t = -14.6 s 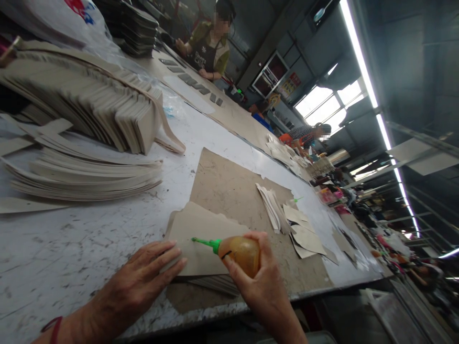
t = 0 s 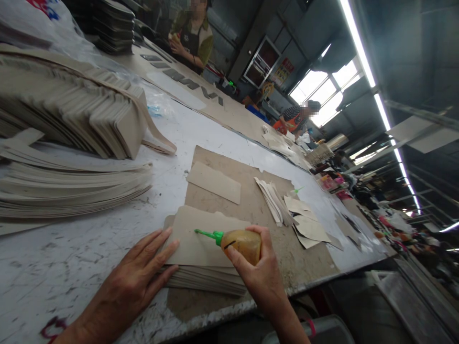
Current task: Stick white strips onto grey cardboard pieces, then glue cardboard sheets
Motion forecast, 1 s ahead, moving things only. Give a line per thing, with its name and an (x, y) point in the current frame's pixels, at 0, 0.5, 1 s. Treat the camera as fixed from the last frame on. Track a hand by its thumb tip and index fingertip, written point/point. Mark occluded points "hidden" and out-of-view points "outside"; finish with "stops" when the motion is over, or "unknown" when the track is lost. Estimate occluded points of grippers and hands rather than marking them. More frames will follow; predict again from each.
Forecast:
amber glue bottle with green nozzle: (240, 245) (257, 256) (264, 263)
left hand: (171, 268)/(178, 243) (168, 270)/(178, 244) (165, 280)/(182, 258)
right hand: (231, 247)/(245, 233) (249, 257)/(263, 243) (257, 262)/(269, 250)

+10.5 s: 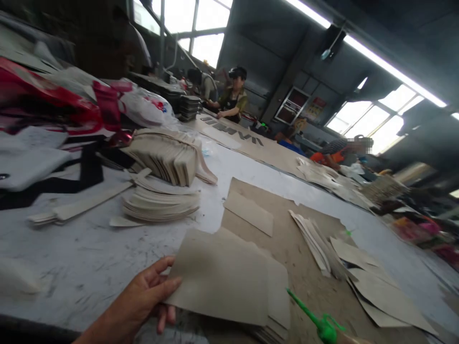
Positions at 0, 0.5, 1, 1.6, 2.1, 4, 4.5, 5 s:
amber glue bottle with green nozzle: hidden (300, 314) (279, 286) (273, 278) (266, 275) outside (343, 333) (301, 304)

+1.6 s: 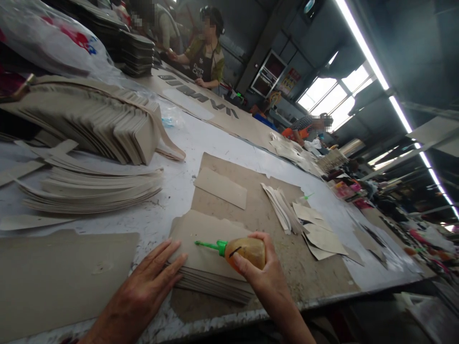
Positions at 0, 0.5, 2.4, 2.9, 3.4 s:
amber glue bottle with green nozzle: (244, 253) (237, 251) (305, 295) (299, 282) (269, 270)
right hand: (235, 253)/(249, 240) (230, 253)/(244, 239) (299, 291)/(308, 281) (292, 281)/(304, 273) (263, 270)/(275, 256)

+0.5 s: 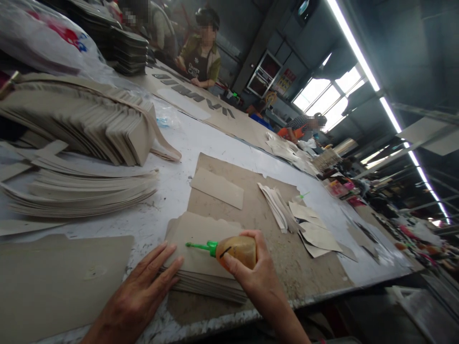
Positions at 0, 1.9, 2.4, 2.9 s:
amber glue bottle with green nozzle: (235, 252) (301, 294) (296, 280) (266, 270)
right hand: (227, 254)/(241, 239) (296, 290)/(304, 279) (289, 280)/(300, 272) (260, 270)/(272, 256)

